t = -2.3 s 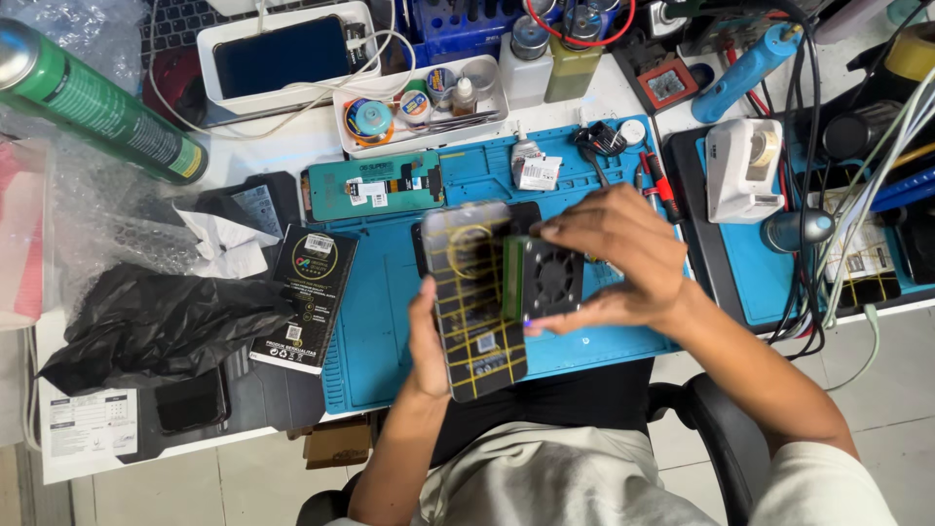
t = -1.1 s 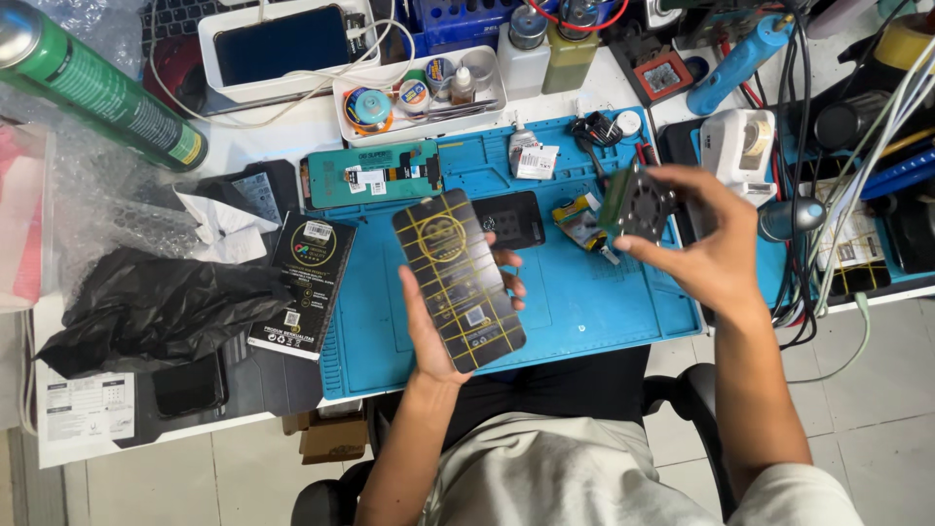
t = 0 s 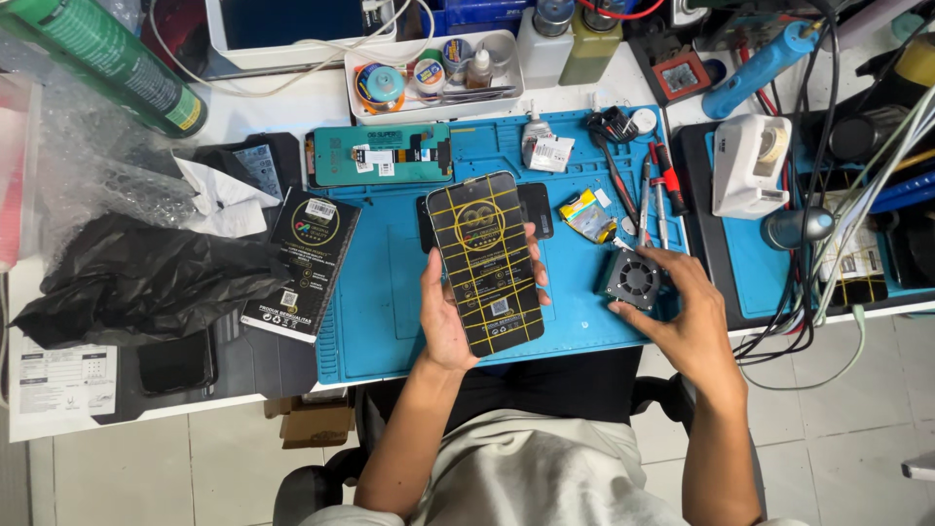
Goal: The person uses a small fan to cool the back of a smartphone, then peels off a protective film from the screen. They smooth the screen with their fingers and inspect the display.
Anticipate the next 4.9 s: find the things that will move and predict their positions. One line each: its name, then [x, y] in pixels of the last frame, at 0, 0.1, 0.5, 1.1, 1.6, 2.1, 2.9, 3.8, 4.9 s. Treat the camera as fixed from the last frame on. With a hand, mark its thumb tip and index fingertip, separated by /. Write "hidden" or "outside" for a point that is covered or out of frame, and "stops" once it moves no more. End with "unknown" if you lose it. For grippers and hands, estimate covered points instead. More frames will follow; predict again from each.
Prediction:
smartphone with yellow grid film: [485, 264] [486, 258] [489, 241] [469, 234] [469, 236] [470, 237] [464, 238] [525, 258] [531, 240]
small green-sided cooling fan: [633, 279] [633, 276] [641, 269] [641, 269] [641, 269] [641, 269] [636, 271] [616, 247] [738, 324]
left hand: [432, 245]/[529, 226] [433, 240]/[525, 219] [435, 222]/[525, 203] [419, 218]/[493, 196] [416, 222]/[493, 196] [416, 222]/[497, 197] [407, 222]/[490, 195] [465, 236]/[561, 234] [450, 202]/[580, 188]
right hand: [609, 307]/[640, 248] [613, 306]/[651, 245] [543, 312]/[542, 294] [533, 291]/[522, 275] [535, 288]/[527, 275] [536, 279]/[528, 268] [626, 304]/[640, 242] [602, 293]/[638, 164] [714, 344]/[750, 226]

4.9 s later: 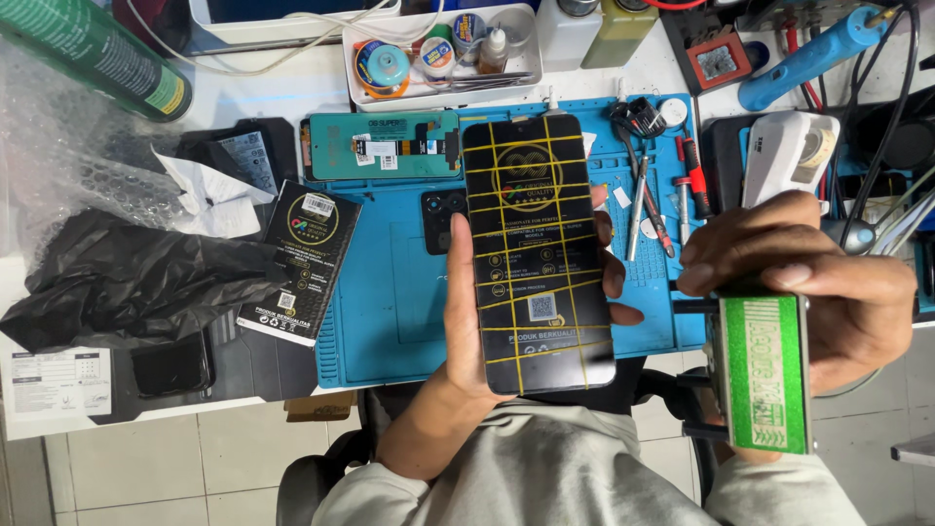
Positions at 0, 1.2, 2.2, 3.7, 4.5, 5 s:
smartphone with yellow grid film: [538, 254] [485, 222] [526, 236] [539, 283] [531, 263] [492, 247]
small green-sided cooling fan: [761, 371] [560, 351] [543, 338] [627, 210] [565, 282] [595, 261]
left hand: [451, 207]/[594, 200] [432, 233]/[523, 177] [489, 256]/[538, 224] [516, 282]/[561, 262] [503, 253]/[547, 243] [442, 230]/[527, 213]
right hand: [731, 386]/[787, 267] [556, 402]/[564, 295] [552, 381]/[550, 284] [597, 247]/[653, 152] [562, 327]/[572, 230] [583, 301]/[604, 214]

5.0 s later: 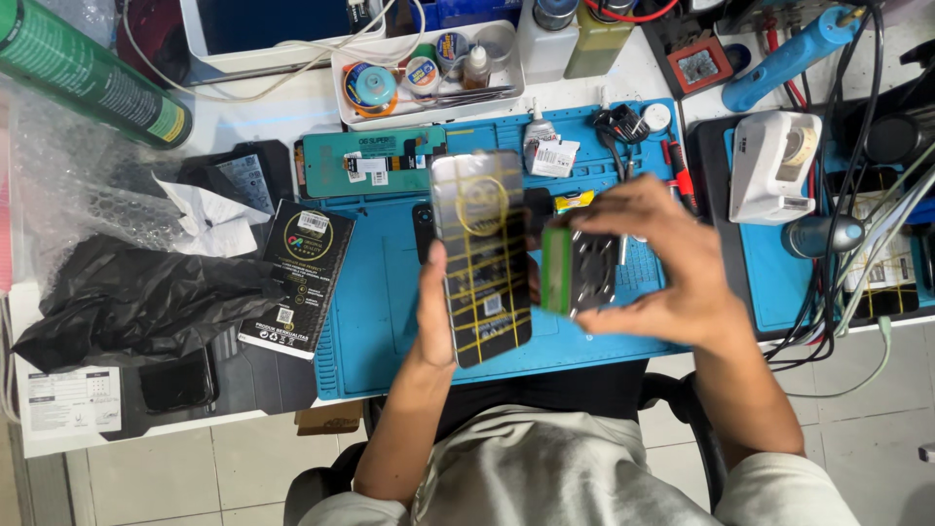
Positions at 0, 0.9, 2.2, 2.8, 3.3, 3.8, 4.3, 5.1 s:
smartphone with yellow grid film: [482, 257] [532, 297] [533, 288] [491, 290] [519, 308] [469, 256] [496, 285] [504, 273]
small green-sided cooling fan: [579, 269] [604, 203] [545, 307] [563, 370] [585, 293] [504, 406] [603, 277] [508, 408]
left hand: [432, 242]/[516, 222] [502, 294]/[557, 285] [492, 275]/[548, 275] [430, 300]/[508, 253] [476, 312]/[552, 288] [408, 228]/[517, 203] [439, 272]/[528, 244] [451, 265]/[547, 233]
right hand: [571, 308]/[587, 222] [581, 243]/[625, 143] [549, 353]/[551, 253] [575, 413]/[561, 327] [570, 332]/[605, 239] [523, 450]/[485, 372] [586, 324]/[622, 222] [528, 453]/[487, 378]

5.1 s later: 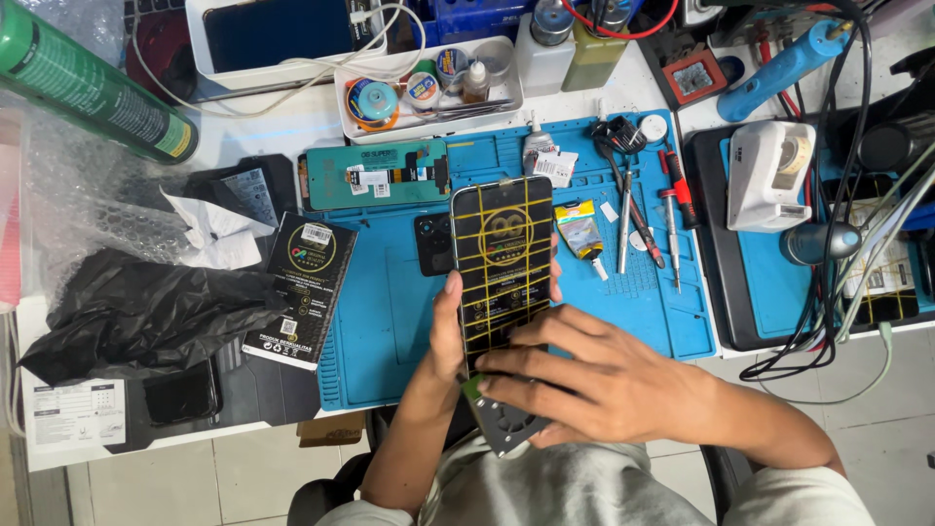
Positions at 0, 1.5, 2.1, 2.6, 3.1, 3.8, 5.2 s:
smartphone with yellow grid film: [503, 278] [499, 268] [526, 292] [539, 288] [490, 267] [542, 301] [514, 282]
small green-sided cooling fan: [508, 409] [538, 397] [635, 259] [540, 360] [593, 309] [607, 235] [591, 300]
left hand: [450, 270]/[543, 239] [446, 269]/[537, 236] [472, 270]/[560, 261] [485, 285]/[548, 272] [431, 246]/[536, 225] [499, 294]/[574, 290] [467, 264]/[533, 259]
right hand: [528, 453]/[487, 379] [556, 445]/[524, 353] [609, 296]/[649, 210] [548, 410]/[532, 310] [585, 360]/[594, 258] [589, 270]/[627, 183] [583, 347]/[596, 248]

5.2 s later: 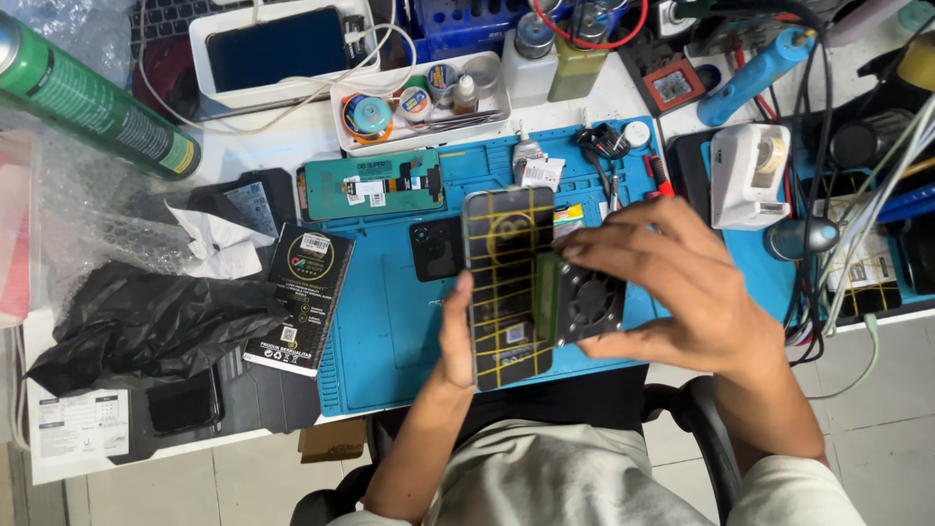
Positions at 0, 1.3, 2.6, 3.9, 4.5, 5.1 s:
smartphone with yellow grid film: [510, 288] [841, 473] [862, 505] [542, 273] [530, 259] [525, 242]
small green-sided cooling fan: [580, 300] outside outside [599, 321] [552, 339] [541, 347]
left hand: [463, 271]/[527, 265] [845, 424]/[889, 488] [871, 455]/[899, 516] [501, 250]/[568, 249] [484, 245]/[540, 236] [475, 239]/[546, 221]
right hand: [574, 346]/[583, 249] outside outside [598, 371]/[594, 288] [564, 380]/[543, 296] [553, 390]/[522, 308]

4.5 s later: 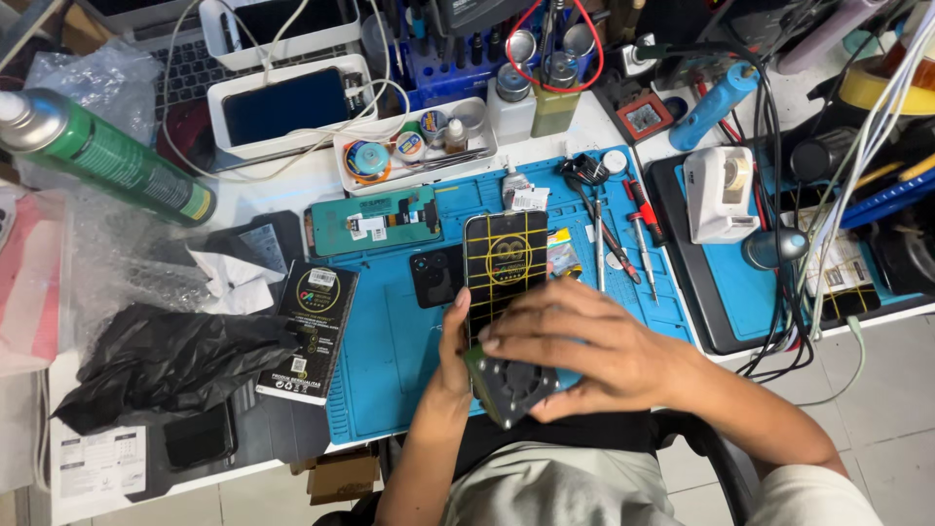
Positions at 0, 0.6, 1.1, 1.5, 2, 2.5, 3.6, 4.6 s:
smartphone with yellow grid film: [505, 304] [496, 289] [521, 326] [477, 294] [498, 317] [501, 316] [513, 324] [519, 332]
small green-sided cooling fan: [511, 383] [503, 390] [536, 254] [511, 351] [544, 264] [472, 439] [543, 361] [535, 314]
left hand: [461, 293]/[515, 282] [449, 289]/[516, 269] [481, 311]/[549, 307] [426, 283]/[496, 259] [448, 313]/[515, 303] [442, 305]/[531, 279] [458, 314]/[521, 294] [474, 320]/[533, 299]
right hand: [525, 422]/[499, 343] [517, 432]/[482, 354] [530, 293]/[535, 211] [523, 400]/[500, 319] [531, 314]/[546, 217] [489, 462]/[446, 422] [542, 410]/[531, 329] [540, 362]/[530, 288]

